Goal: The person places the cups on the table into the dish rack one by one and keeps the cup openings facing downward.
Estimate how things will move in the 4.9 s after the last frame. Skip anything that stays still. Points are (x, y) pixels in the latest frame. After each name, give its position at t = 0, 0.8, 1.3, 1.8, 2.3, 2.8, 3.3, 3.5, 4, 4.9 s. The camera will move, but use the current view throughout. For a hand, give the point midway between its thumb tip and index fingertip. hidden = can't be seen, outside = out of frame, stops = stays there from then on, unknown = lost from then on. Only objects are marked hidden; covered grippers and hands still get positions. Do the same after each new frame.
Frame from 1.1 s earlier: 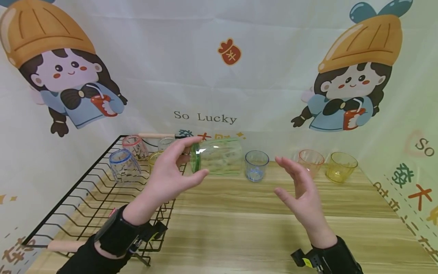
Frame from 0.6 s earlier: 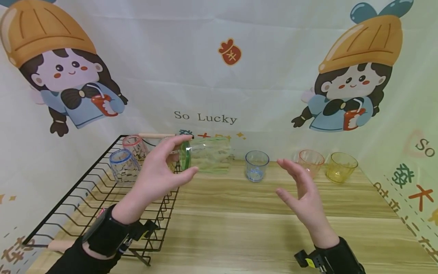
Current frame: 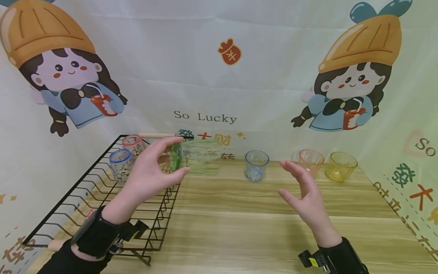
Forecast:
green glass cup: (196, 157) (177, 162) (162, 166) (146, 168) (133, 172) (126, 178) (120, 183) (116, 185) (109, 186) (108, 186)
left hand: (183, 153) (168, 155) (154, 158) (139, 160) (132, 163) (127, 167) (120, 170) (117, 171) (112, 171) (113, 172)
right hand: (273, 173) (277, 176) (281, 178) (285, 179) (287, 179) (289, 180) (290, 180) (292, 179) (300, 175) (306, 170)

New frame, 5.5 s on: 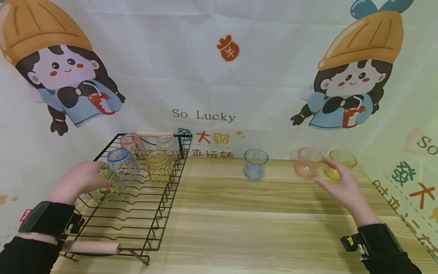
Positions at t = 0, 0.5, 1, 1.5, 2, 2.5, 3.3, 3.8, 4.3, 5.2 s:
left hand: (113, 171) (112, 171) (111, 168) (110, 162) (114, 157) (122, 155) (140, 157) unknown
right hand: (307, 167) (310, 163) (311, 161) (316, 161) (319, 161) (322, 162) (324, 165) stops

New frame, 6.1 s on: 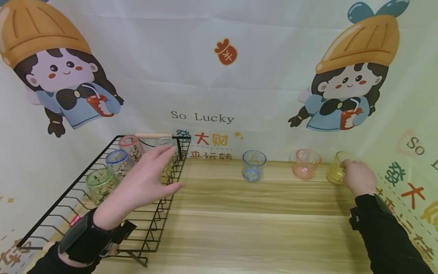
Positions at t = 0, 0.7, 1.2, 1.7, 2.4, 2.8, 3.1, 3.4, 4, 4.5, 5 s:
yellow glass cup: (342, 167) (343, 168) (337, 161) (322, 152) (300, 148) (289, 147) (283, 148) (276, 150) (262, 159) (255, 163) (249, 166)
left hand: (177, 162) (184, 164) (192, 162) (198, 164) (203, 164) (206, 163) (209, 164) (211, 164) (217, 164) (222, 163) (228, 164)
right hand: (331, 167) (336, 169) (329, 163) (317, 157) (299, 156) (290, 157) (284, 160) (278, 164) (266, 171) (260, 176) (254, 179)

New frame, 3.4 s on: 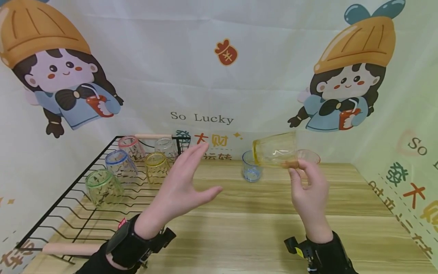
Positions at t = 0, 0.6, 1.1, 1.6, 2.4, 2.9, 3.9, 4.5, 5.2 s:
yellow glass cup: (276, 150) (263, 158) (256, 162) (250, 166) (248, 166) (244, 166) (220, 163) (204, 161) (185, 161)
left hand: (211, 163) (217, 163) (223, 163) (229, 164) (230, 165) (228, 165) (208, 160) (195, 157) (179, 156)
right hand: (278, 164) (266, 171) (261, 175) (255, 178) (255, 177) (259, 172) (261, 175) (272, 177) (276, 178)

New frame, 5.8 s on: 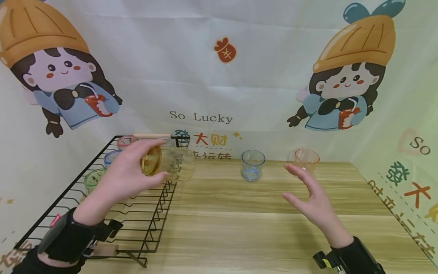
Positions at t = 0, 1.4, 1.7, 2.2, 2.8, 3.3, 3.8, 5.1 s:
yellow glass cup: (168, 163) (146, 176) (145, 179) (149, 184) (149, 190) (149, 191) stops
left hand: (164, 155) (144, 165) (142, 168) (148, 172) (150, 177) (152, 178) (153, 176) (155, 160)
right hand: (275, 177) (280, 178) (281, 176) (285, 171) (289, 160) stops

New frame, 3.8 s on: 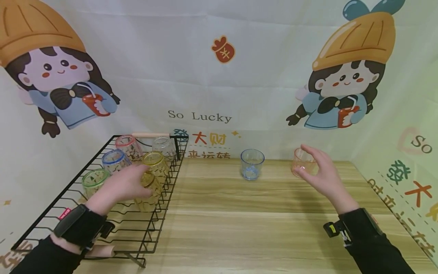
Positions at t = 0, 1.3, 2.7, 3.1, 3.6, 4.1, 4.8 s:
left hand: (152, 176) (153, 159) (162, 153) (166, 155) (171, 159) (180, 164) (190, 166)
right hand: (287, 156) (290, 156) (290, 158) (289, 160) (288, 162) (291, 164) (294, 164)

